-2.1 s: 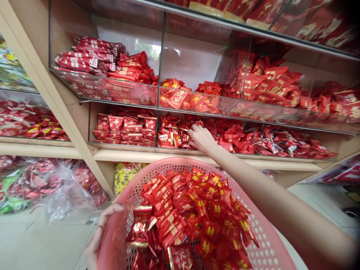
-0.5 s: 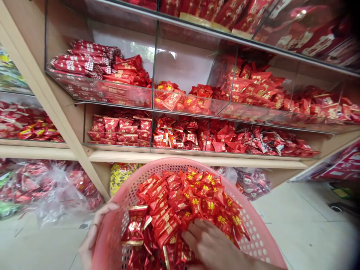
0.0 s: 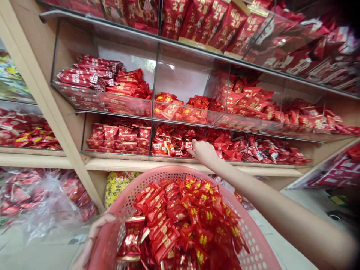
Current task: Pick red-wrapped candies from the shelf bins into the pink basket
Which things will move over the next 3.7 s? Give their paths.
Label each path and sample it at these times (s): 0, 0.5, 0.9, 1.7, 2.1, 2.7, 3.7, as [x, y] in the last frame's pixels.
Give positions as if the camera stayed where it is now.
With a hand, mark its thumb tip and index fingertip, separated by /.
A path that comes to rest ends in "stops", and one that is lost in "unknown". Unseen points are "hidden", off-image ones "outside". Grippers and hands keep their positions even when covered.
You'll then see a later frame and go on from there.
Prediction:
pink perforated plastic basket: [183, 227] [182, 226] [186, 231] [186, 239] [186, 237] [184, 227] [186, 232]
dark red gold-edged candy packet: hidden [188, 146] [188, 146] [178, 263] outside hidden hidden
right hand: [189, 150]/[194, 147] [186, 156]/[192, 145] [189, 154]/[193, 146] outside/[186, 256] outside/[177, 268] [187, 169]/[188, 168] [181, 154]/[187, 151]

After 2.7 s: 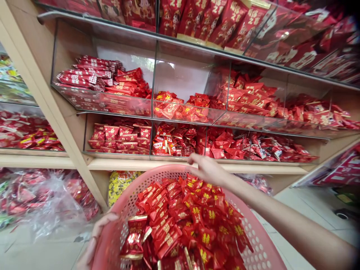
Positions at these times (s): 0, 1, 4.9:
right hand: [188, 168]/[189, 167] [182, 153]/[188, 150] [189, 145]/[185, 145]

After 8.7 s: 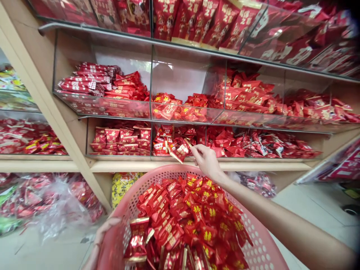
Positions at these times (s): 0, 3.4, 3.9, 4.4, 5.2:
pink perforated plastic basket: [189, 227] hidden [191, 238] [192, 241] [192, 242]
dark red gold-edged candy packet: hidden [197, 200] [200, 240] [203, 254] outside
right hand: [192, 148]/[191, 155] [199, 192]/[196, 193] [205, 236]/[204, 231] [201, 246]/[206, 244] outside/[186, 261]

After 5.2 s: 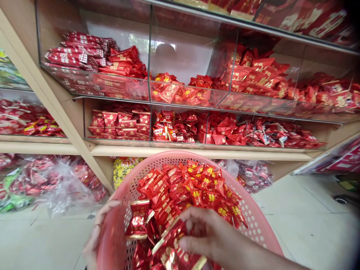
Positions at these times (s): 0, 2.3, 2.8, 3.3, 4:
pink perforated plastic basket: [187, 219] hidden hidden [188, 210] [190, 218]
dark red gold-edged candy packet: hidden hidden hidden [195, 130] [189, 226]
right hand: [179, 246]/[181, 235] [185, 139]/[190, 136] [185, 138]/[189, 135] [196, 130]/[197, 125] [190, 226]/[179, 211]

